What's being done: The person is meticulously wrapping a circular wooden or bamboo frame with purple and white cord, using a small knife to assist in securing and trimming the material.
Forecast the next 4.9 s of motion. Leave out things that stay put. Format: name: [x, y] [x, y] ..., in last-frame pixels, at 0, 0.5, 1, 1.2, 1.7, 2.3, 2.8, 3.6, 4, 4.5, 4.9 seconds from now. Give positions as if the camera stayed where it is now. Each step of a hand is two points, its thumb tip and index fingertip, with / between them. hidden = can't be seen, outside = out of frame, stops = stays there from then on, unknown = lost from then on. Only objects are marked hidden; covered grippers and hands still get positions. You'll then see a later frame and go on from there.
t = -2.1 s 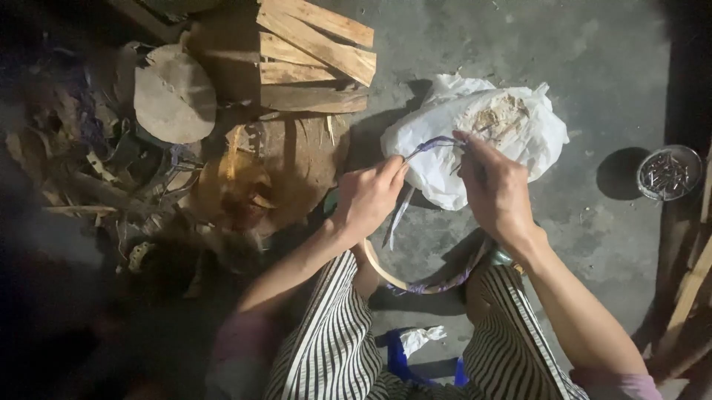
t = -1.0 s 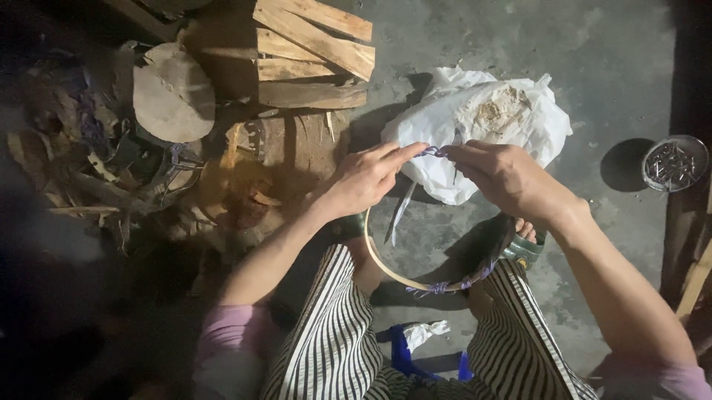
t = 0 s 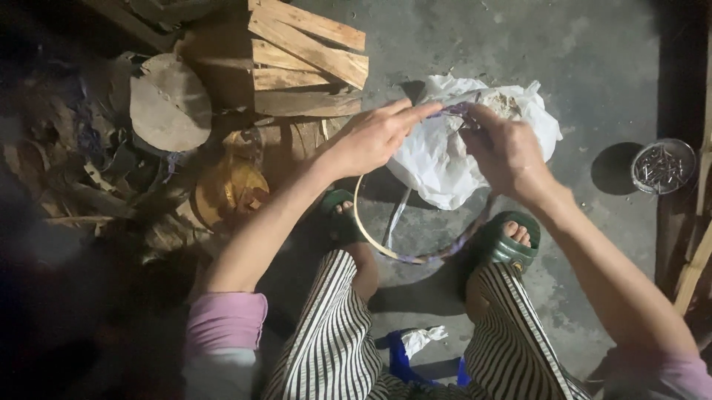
bamboo hoop wrapped with purple cord: [428, 184] [477, 129] [489, 137] [491, 117] [477, 126] [460, 106] [473, 102] [450, 144] [436, 157] [428, 162] [429, 157]
left hand: [399, 128]/[442, 105] [440, 108]/[485, 72] [451, 160]/[476, 105] [450, 126]/[470, 103] [464, 115]/[439, 132] [419, 69]/[449, 75] [417, 80]/[433, 75] [414, 72]/[393, 102] [398, 85]/[377, 115] [389, 88]/[369, 113] [395, 88]/[376, 114]
right hand: [467, 137]/[463, 107] [533, 84]/[518, 82] [486, 121]/[504, 115] [532, 99]/[543, 105] [498, 98]/[516, 25] [437, 50]/[440, 78] [492, 39]/[509, 75] [512, 75]/[499, 98] [483, 83]/[498, 112] [469, 88]/[481, 119] [481, 77]/[491, 111]

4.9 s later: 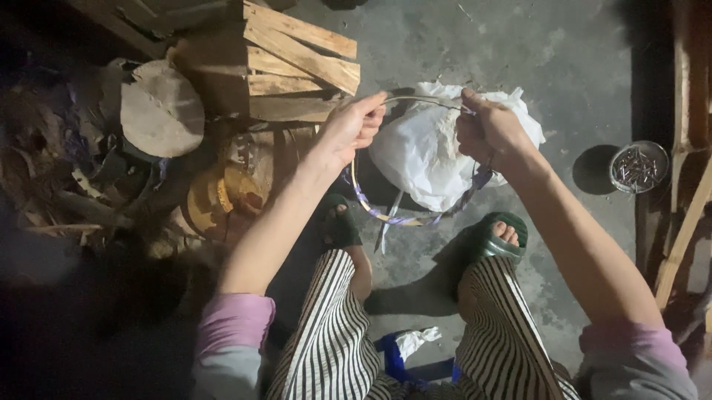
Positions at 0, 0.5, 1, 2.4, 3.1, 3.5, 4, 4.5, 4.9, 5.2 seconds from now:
bamboo hoop wrapped with purple cord: [421, 160] [420, 164] [421, 166] [434, 176] [414, 146] [416, 141] [414, 141] [412, 143] [419, 153] [426, 167]
left hand: [387, 92]/[369, 117] [387, 104]/[380, 123] [389, 103]/[383, 123] [393, 131]/[382, 149] [361, 111]/[352, 133] [361, 111]/[354, 132] [356, 119]/[349, 134] [351, 124]/[344, 140] [363, 135]/[355, 158] [365, 144]/[356, 167]
right hand: [469, 84]/[480, 115] [466, 108]/[449, 117] [465, 110]/[448, 119] [494, 80]/[459, 109] [515, 116]/[483, 133] [451, 154]/[496, 99] [471, 152]/[483, 97] [470, 154]/[478, 98] [467, 147]/[514, 83] [515, 86]/[466, 95]

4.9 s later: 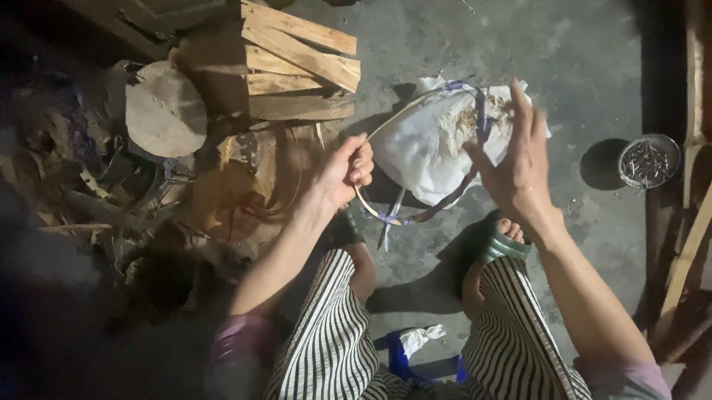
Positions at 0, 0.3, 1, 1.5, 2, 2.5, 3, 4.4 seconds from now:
bamboo hoop wrapped with purple cord: [421, 152] [428, 168] [424, 182] [424, 183] [399, 97] [412, 124] [428, 149] [422, 200]
left hand: [364, 135]/[356, 159] [366, 144]/[357, 168] [374, 133]/[362, 153] [376, 140]/[365, 156] [335, 120]/[333, 139] [341, 139]/[344, 161] [346, 140]/[391, 170] [359, 165]/[350, 199]
right hand: [469, 146]/[516, 80] [516, 83]/[467, 93] [485, 122]/[452, 132] [487, 117]/[455, 132] [443, 169]/[436, 133] [499, 133]/[475, 168] [502, 140]/[490, 179] [486, 178]/[479, 156]

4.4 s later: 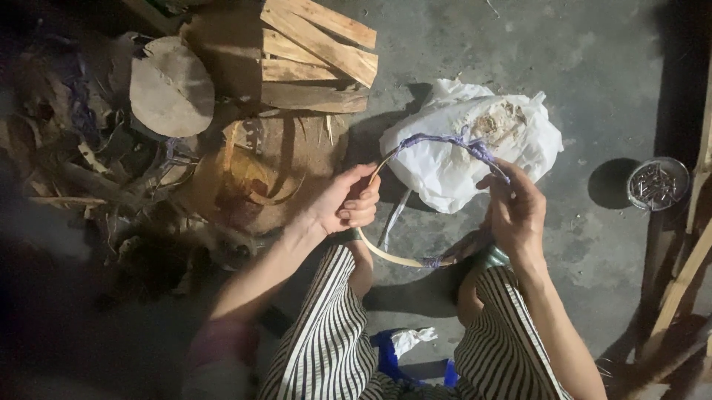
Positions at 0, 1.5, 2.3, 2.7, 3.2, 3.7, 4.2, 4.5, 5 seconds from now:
bamboo hoop wrapped with purple cord: [432, 200] [416, 187] [432, 164] [436, 167] [431, 158] [409, 202] [408, 210] [417, 214] [408, 213]
left hand: [370, 159]/[359, 193] [372, 174]/[380, 165] [387, 156]/[387, 150] [395, 158]/[396, 153] [397, 161]/[399, 156] [386, 169]/[393, 179] [396, 184]/[402, 189] [404, 195]/[409, 197] [418, 170]/[423, 164]
right hand: [497, 182]/[492, 160] [478, 182]/[469, 151] [485, 155]/[486, 145] [485, 159]/[484, 151] [505, 151]/[519, 121] [469, 165]/[441, 161] [449, 201]/[440, 181] [442, 212]/[436, 191] [464, 185]/[454, 176]

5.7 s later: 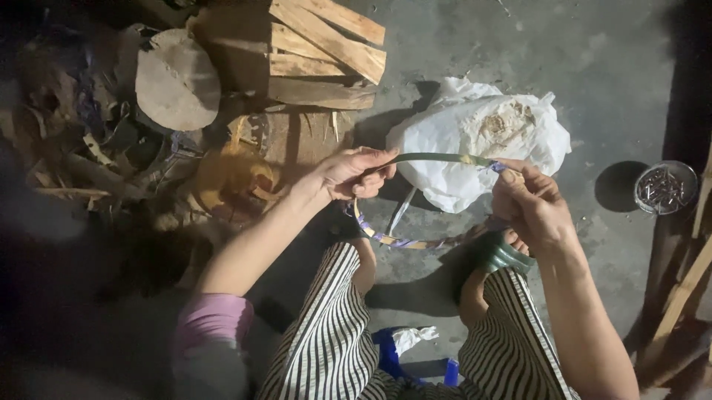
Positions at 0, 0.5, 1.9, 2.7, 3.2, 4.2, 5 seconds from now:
bamboo hoop wrapped with purple cord: [432, 201] [421, 209] [425, 170] [439, 158] [442, 176] [439, 189] [433, 200]
left hand: [389, 150]/[390, 174] [382, 156]/[382, 184] [375, 115]/[389, 148] [366, 136]/[382, 145] [366, 145]/[370, 119] [445, 184]/[456, 163] [448, 194]/[451, 181]
right hand: [506, 175]/[493, 162] [488, 192]/[475, 186] [502, 149]/[505, 164] [513, 148]/[520, 162] [510, 142]/[518, 161] [465, 172]/[475, 171] [467, 173]/[481, 208]

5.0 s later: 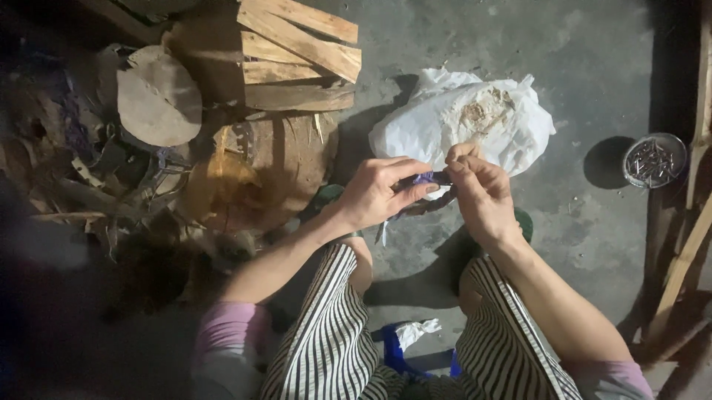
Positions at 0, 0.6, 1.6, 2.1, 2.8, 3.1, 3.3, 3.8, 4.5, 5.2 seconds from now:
bamboo hoop wrapped with purple cord: [417, 194] [404, 204] [409, 225] [416, 224] [421, 230] [421, 229] [427, 219] [436, 204] [427, 194] [412, 203]
left hand: [431, 188]/[434, 175] [429, 182]/[430, 182] [405, 173]/[387, 193] [403, 188]/[384, 202] [411, 199]/[390, 212] [409, 205]/[390, 214] [436, 185]/[411, 203] [428, 152]/[404, 175] [431, 131]/[406, 148] [434, 149]/[419, 168]
right hand: [449, 165]/[465, 199] [451, 162]/[455, 186] [452, 178]/[439, 211] [439, 193]/[446, 223] [431, 199]/[459, 226] [428, 201]/[457, 229] [439, 179]/[460, 212] [441, 157]/[476, 193] [452, 125]/[464, 166] [446, 142]/[444, 172]

